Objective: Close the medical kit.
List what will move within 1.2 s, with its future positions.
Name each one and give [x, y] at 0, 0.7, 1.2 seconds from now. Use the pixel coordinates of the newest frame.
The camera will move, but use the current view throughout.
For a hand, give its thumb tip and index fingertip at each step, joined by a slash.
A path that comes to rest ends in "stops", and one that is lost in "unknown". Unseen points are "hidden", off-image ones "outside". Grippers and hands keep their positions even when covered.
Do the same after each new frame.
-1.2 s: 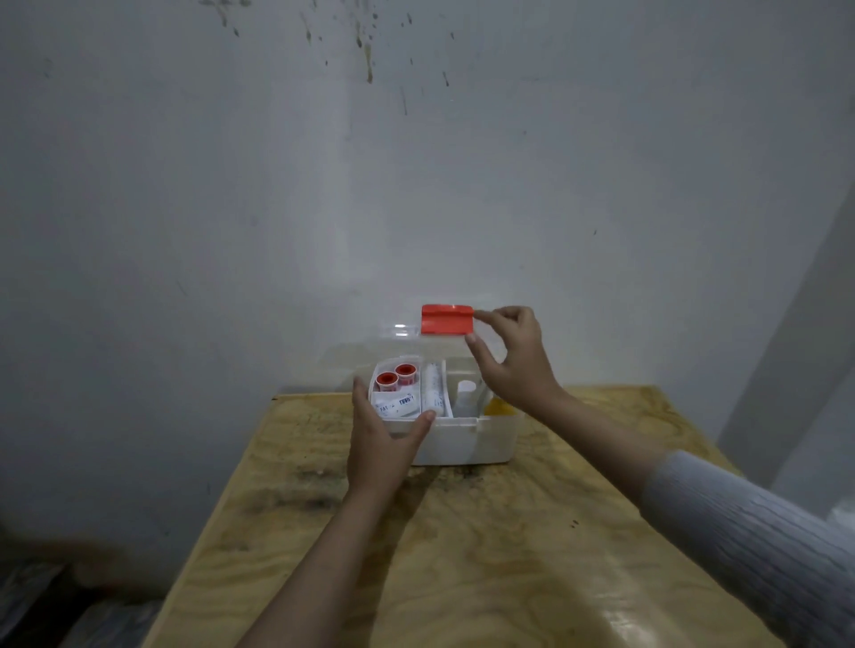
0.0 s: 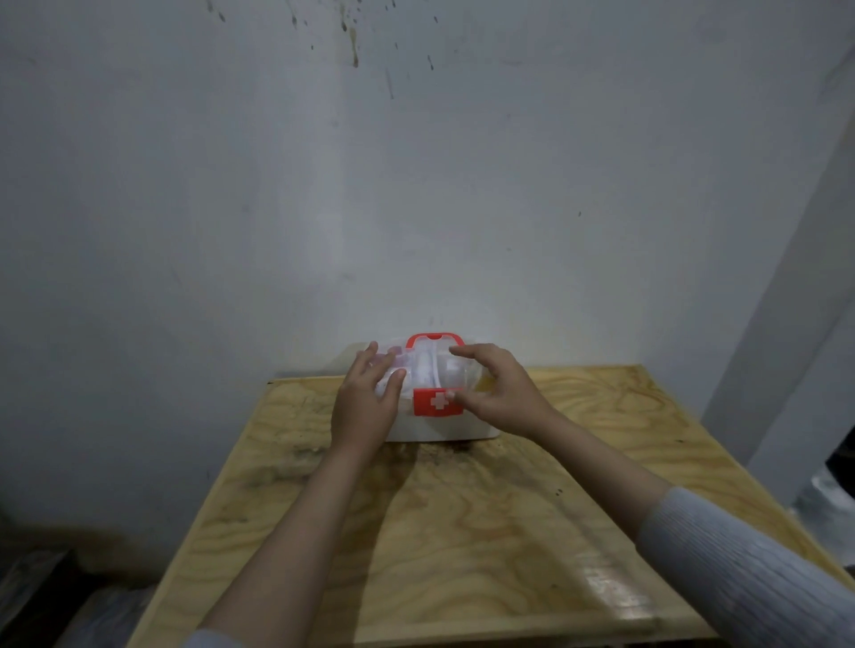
white plastic medical kit with clear lid and red latch: [436, 390] [433, 380] [430, 368]
left hand: [399, 368]/[395, 347] [401, 359]/[395, 339] [400, 345]/[395, 332]

